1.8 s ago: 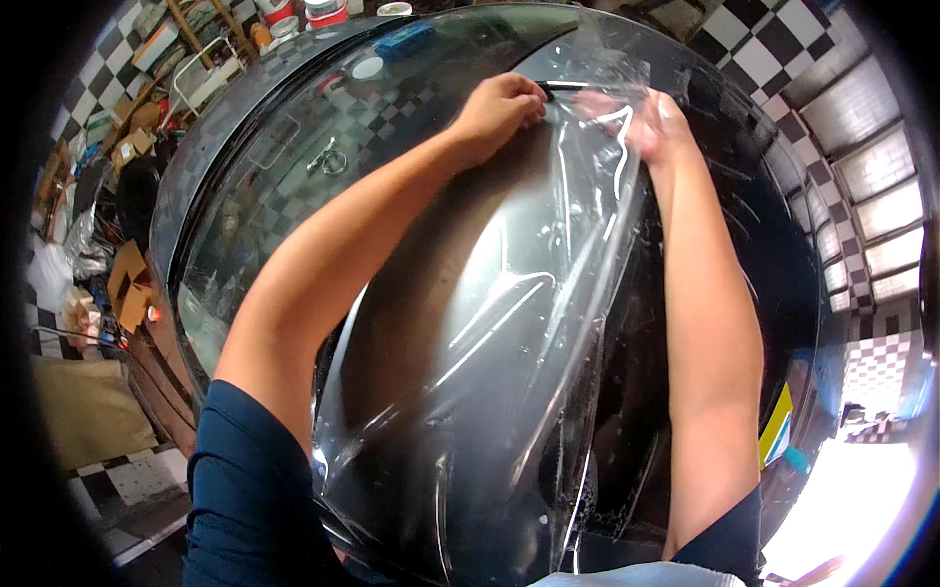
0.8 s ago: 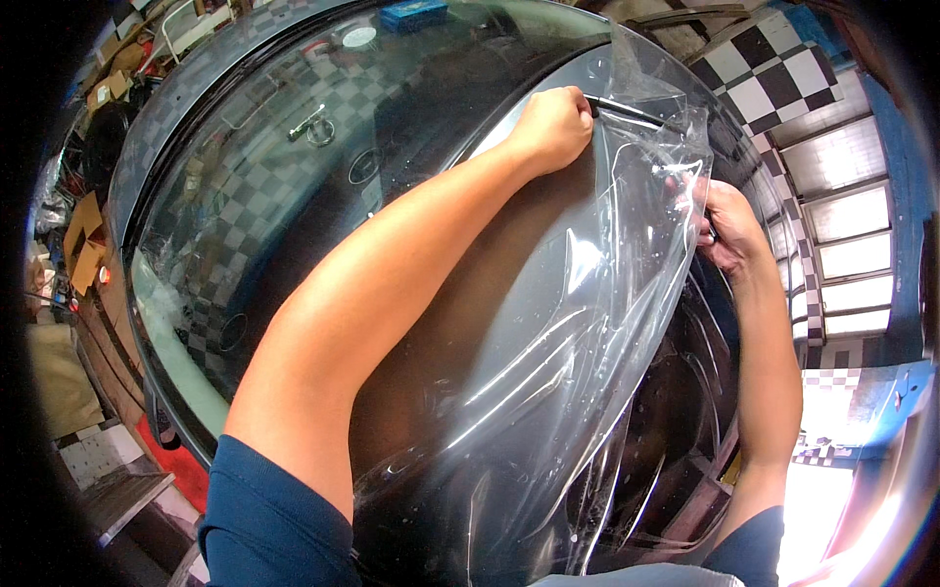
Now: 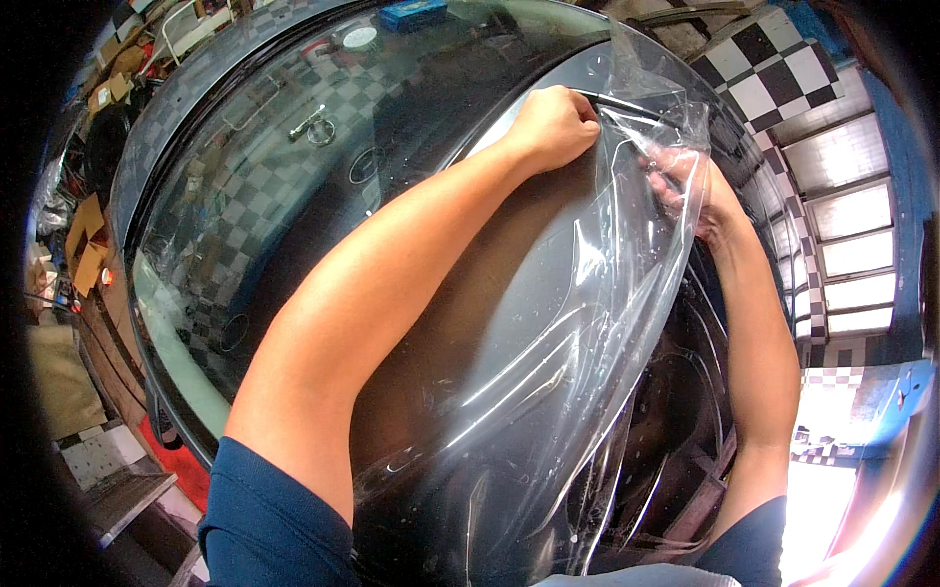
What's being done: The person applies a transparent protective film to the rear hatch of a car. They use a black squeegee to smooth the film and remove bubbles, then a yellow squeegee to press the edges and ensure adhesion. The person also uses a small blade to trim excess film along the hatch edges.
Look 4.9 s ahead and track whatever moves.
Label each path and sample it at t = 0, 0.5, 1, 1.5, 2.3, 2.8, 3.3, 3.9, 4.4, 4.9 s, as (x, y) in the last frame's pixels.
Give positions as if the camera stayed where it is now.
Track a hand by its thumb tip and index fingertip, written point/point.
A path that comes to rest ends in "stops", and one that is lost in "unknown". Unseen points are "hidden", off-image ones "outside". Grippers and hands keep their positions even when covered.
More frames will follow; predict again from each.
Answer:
transparent protective film sheet: (595, 330) (594, 331) (594, 323) (597, 318) (598, 320) (598, 320) (587, 301) (586, 297) (604, 302) (614, 285)
black utility knife: (664, 176) (663, 174) (656, 172) (654, 167) (675, 170) (726, 212) (692, 141) (732, 125) (766, 103) (686, 139)
left hand: (592, 126)/(590, 124) (608, 139)/(594, 133) (617, 146)/(596, 142) (616, 146)/(608, 141) (618, 163)/(627, 148) (599, 129)/(604, 122) (605, 98)/(603, 94) (609, 99)/(608, 101) (736, 177)/(685, 102) (732, 72)/(733, 67)
right hand: (652, 147)/(649, 166) (654, 150)/(651, 167) (648, 146)/(646, 165) (651, 143)/(642, 159) (664, 151)/(660, 161) (724, 177)/(712, 184) (694, 112)/(685, 125) (705, 115)/(715, 118) (734, 93)/(741, 100) (687, 111)/(662, 117)

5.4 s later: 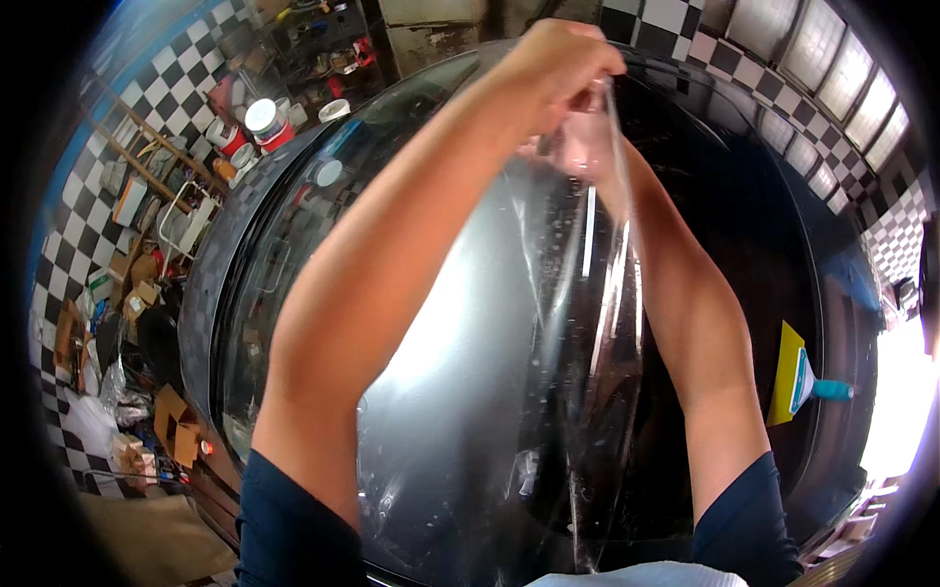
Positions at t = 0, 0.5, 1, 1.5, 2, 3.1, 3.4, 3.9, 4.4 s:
transparent protective film sheet: (573, 323) (622, 297) (634, 294) (641, 293) (645, 293) (645, 294) (642, 297) (630, 306) (621, 308)
black utility knife: (568, 130) (585, 130) (587, 126) (583, 129) (589, 131) (590, 131) (591, 127) (597, 130) (593, 141)
left hand: (625, 66)/(616, 65) (677, 130)/(675, 103) (696, 138)/(676, 92) (703, 144)/(681, 94) (703, 151)/(684, 101) (699, 152)/(683, 103) (699, 154)/(681, 107) (702, 170)/(686, 167) (699, 159)/(687, 151)
right hand: (560, 71)/(532, 85) (577, 105)/(572, 116) (582, 101)/(577, 111) (580, 106)/(570, 116) (586, 103)/(580, 110) (587, 102)/(573, 115) (587, 99)/(581, 112) (589, 98)/(587, 109) (584, 108)/(570, 117)

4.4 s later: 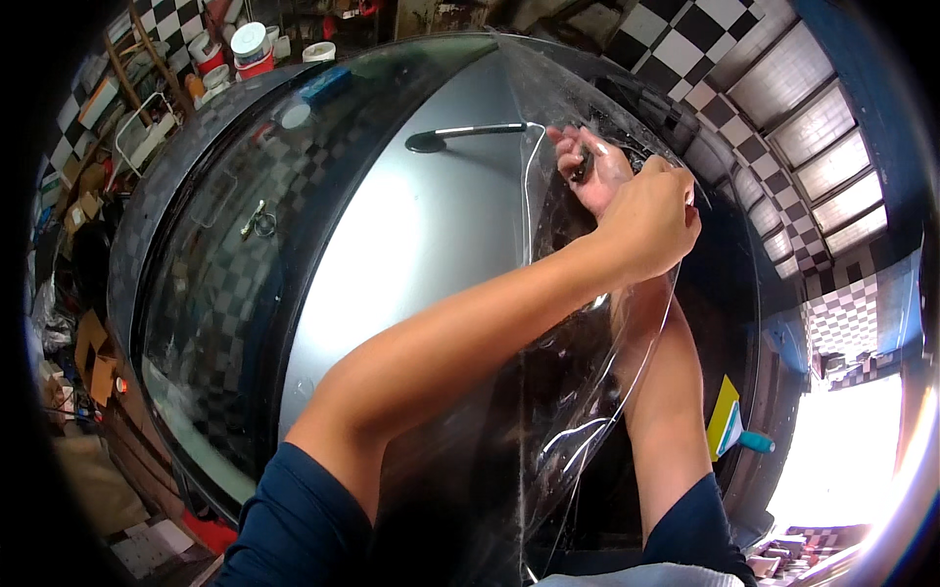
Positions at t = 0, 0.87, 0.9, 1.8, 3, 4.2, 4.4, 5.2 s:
transparent protective film sheet: (580, 330) (582, 328) (582, 328) (582, 324) (541, 315) (488, 316) (493, 314) (496, 318)
black utility knife: (585, 161) (593, 164) (593, 163) (592, 153) hidden (549, 115) (550, 114) (505, 104)
left hand: (691, 215)/(681, 204) (692, 210)/(682, 201) (692, 210)/(682, 201) (688, 217)/(674, 208) (547, 151)/(528, 127) (428, 130)/(455, 123) (426, 117)/(433, 129) (433, 134)/(413, 124)
right hand: (586, 128)/(570, 132) (594, 141)/(592, 118) (595, 140)/(593, 118) (604, 128)/(596, 105) (550, 108)/(531, 103) (538, 107)/(538, 102) (542, 107)/(541, 102) (487, 108)/(488, 102)

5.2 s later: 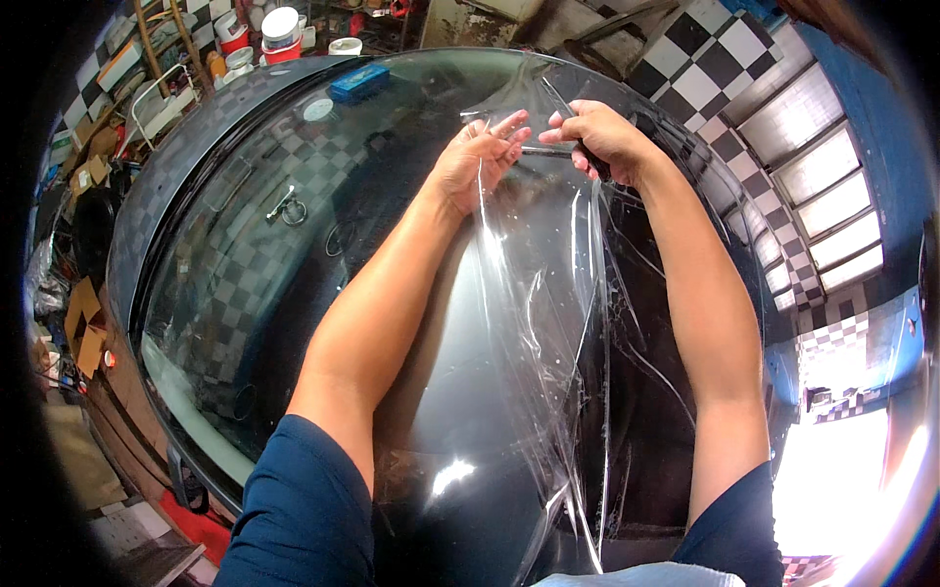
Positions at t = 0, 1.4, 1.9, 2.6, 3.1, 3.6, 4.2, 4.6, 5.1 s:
black utility knife: (576, 129) (570, 122) (577, 129) (581, 116) (640, 120) (585, 112) (574, 115) (595, 111) (681, 111)
left hand: (508, 145)/(491, 133) (501, 135)/(478, 132) (498, 135)/(472, 131) (497, 135)/(470, 134) (501, 131)/(475, 137) (496, 131)/(470, 139) stops
right hand: (562, 131)/(558, 124) (582, 142)/(572, 131) (593, 151)/(583, 141) (586, 139)/(575, 130) (640, 126)/(623, 100) (590, 110)/(585, 107) (575, 111)/(566, 120) (594, 103)/(590, 95) (676, 123)/(656, 88)

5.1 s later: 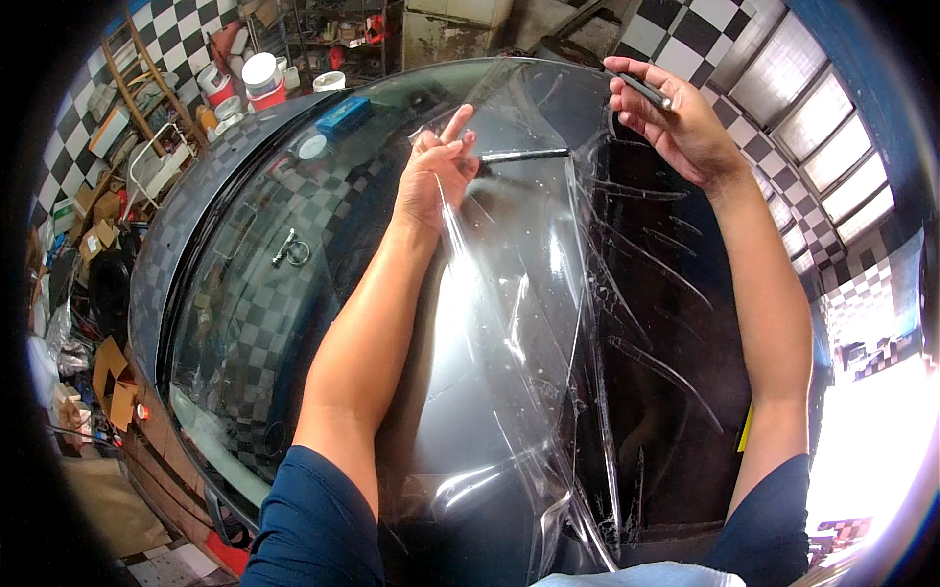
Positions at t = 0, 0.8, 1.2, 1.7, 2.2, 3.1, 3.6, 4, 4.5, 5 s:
black utility knife: (639, 87) (550, 76) (537, 79) (510, 82) (502, 85) (518, 82) (509, 83) (499, 85) (521, 84) (485, 79)
left hand: (460, 145)/(434, 156) (449, 149)/(423, 159) (448, 149)/(422, 159) (445, 147)/(421, 157) (446, 144)/(421, 156) (443, 144)/(422, 157) (445, 144)/(419, 156) (445, 143)/(418, 157) (440, 140)/(420, 158) (447, 144)/(420, 158)
right hand: (633, 100)/(611, 68) (531, 67)/(543, 89) (518, 75)/(532, 93) (498, 81)/(516, 99) (491, 84)/(508, 98) (505, 78)/(521, 95) (498, 81)/(514, 98) (483, 81)/(504, 96) (509, 82)/(521, 101) (468, 75)/(486, 92)

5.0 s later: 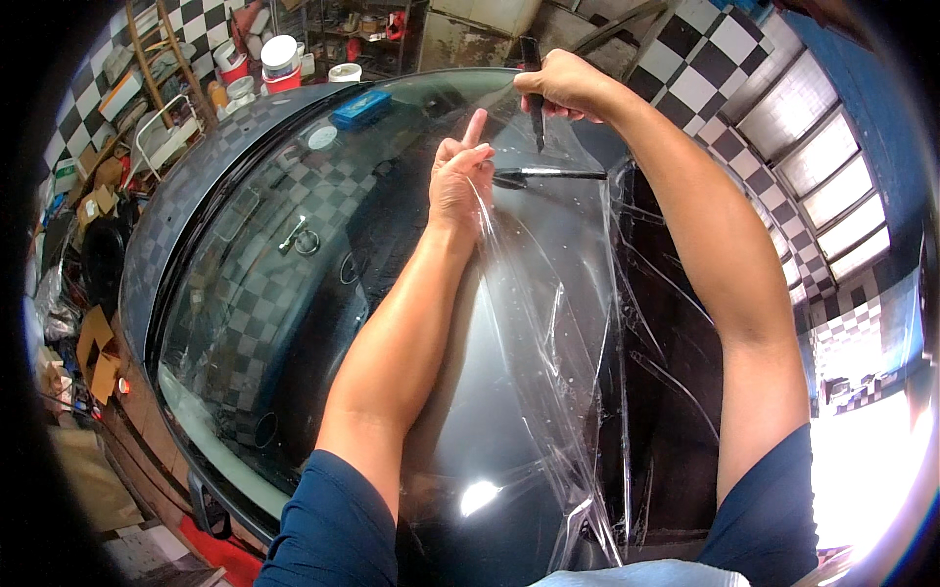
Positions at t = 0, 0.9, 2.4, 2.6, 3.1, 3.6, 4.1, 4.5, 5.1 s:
black utility knife: (533, 94) (507, 88) (535, 95) (534, 98) (525, 90) (525, 90) (525, 89) (510, 102) (515, 111)
left hand: (489, 152)/(462, 162) (483, 150)/(460, 158) (471, 160)/(469, 131) (470, 160)/(468, 129) (465, 158)/(465, 129) (466, 157)/(467, 129) (466, 155)/(466, 129) (464, 152)/(465, 131) (473, 167)/(472, 171)
right hand: (519, 87)/(533, 106) (490, 82)/(504, 101) (522, 85)/(526, 104) (521, 92)/(523, 109) (513, 85)/(522, 106) (515, 80)/(515, 100) (515, 79)/(514, 99) (499, 93)/(504, 113) (505, 102)/(508, 122)

